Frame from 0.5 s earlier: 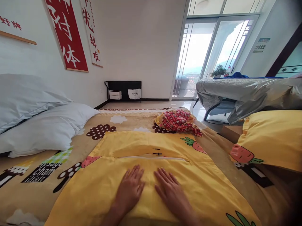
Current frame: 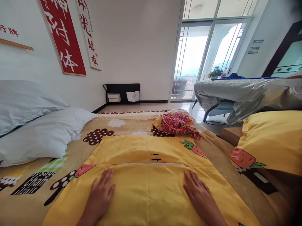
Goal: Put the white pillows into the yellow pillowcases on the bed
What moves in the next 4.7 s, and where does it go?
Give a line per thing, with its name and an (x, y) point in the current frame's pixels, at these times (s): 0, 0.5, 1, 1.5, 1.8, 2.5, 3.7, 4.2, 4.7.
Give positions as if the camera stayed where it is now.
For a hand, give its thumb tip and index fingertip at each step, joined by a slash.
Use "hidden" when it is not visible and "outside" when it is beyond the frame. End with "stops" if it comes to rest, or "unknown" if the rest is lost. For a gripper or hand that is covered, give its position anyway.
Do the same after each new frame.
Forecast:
yellow carrot-print pillowcase: (148, 179) (146, 174) (147, 169) stops
left hand: (113, 184)/(114, 172) (95, 184)/(96, 172) (143, 152)/(142, 145) (119, 145)/(119, 141) (145, 144)/(146, 139) (105, 148)/(105, 144) (138, 191)/(143, 180) unknown
right hand: (184, 186)/(183, 174) (201, 177)/(201, 166) (156, 149)/(157, 143) (171, 143)/(173, 139) (147, 144)/(146, 139) (189, 148)/(189, 143) (147, 197)/(145, 185) unknown

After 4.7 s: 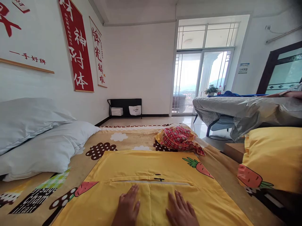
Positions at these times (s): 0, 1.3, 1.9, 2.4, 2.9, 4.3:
yellow carrot-print pillowcase: (149, 187) (146, 182) (144, 187) (143, 181) (141, 175) (145, 174)
white pillow: (52, 149) (52, 149) (52, 149) (52, 149) (47, 153) (61, 151)
left hand: (134, 203)/(137, 190) (156, 202)/(156, 196) (143, 211)/(146, 207) (50, 172)/(48, 173) (69, 162)/(68, 168) (75, 146)/(76, 148)

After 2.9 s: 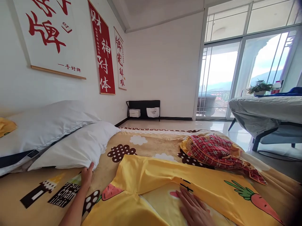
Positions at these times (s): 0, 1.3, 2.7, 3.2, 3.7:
yellow carrot-print pillowcase: (170, 197) (183, 204) hidden hidden hidden
white pillow: (78, 148) (87, 149) (77, 118) (165, 107) hidden
left hand: (93, 162)/(92, 168) (99, 148)/(100, 150) (65, 102)/(44, 96) unknown
right hand: (180, 206)/(177, 191) (183, 208)/(179, 193) (160, 213)/(163, 179) unknown

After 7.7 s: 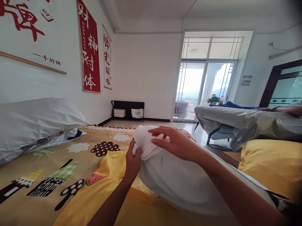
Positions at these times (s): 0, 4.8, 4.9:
yellow carrot-print pillowcase: (132, 198) (108, 193) (106, 198)
right hand: (152, 141)/(147, 132) (143, 184)/(135, 179) (145, 193)/(140, 195)

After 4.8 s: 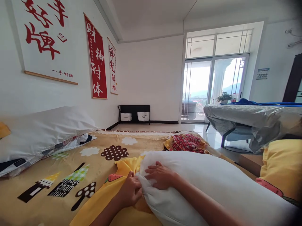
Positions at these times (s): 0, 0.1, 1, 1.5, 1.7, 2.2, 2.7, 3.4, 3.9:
yellow carrot-print pillowcase: (118, 195) (117, 199) (120, 192) (122, 190) (122, 192) (125, 184) (123, 186) (123, 184) (120, 202)
white pillow: (208, 188) (210, 191) (206, 186) (209, 189) (207, 189) (206, 183) (211, 189) (217, 191) (214, 200)
left hand: (140, 192)/(136, 196) (143, 189)/(138, 194) (140, 172)/(140, 168) (143, 169)/(143, 169) (140, 178)/(142, 172) (141, 158)/(145, 155) (144, 161)/(147, 159) (152, 163)/(154, 162) (149, 169)/(153, 163)
right hand: (152, 187)/(144, 182) (155, 196)/(150, 198) (154, 176)/(153, 168) (156, 175)/(154, 169) (155, 175)/(153, 169) (151, 171)/(150, 173) (151, 171)/(154, 168) (155, 162)/(154, 163) outside/(165, 221)

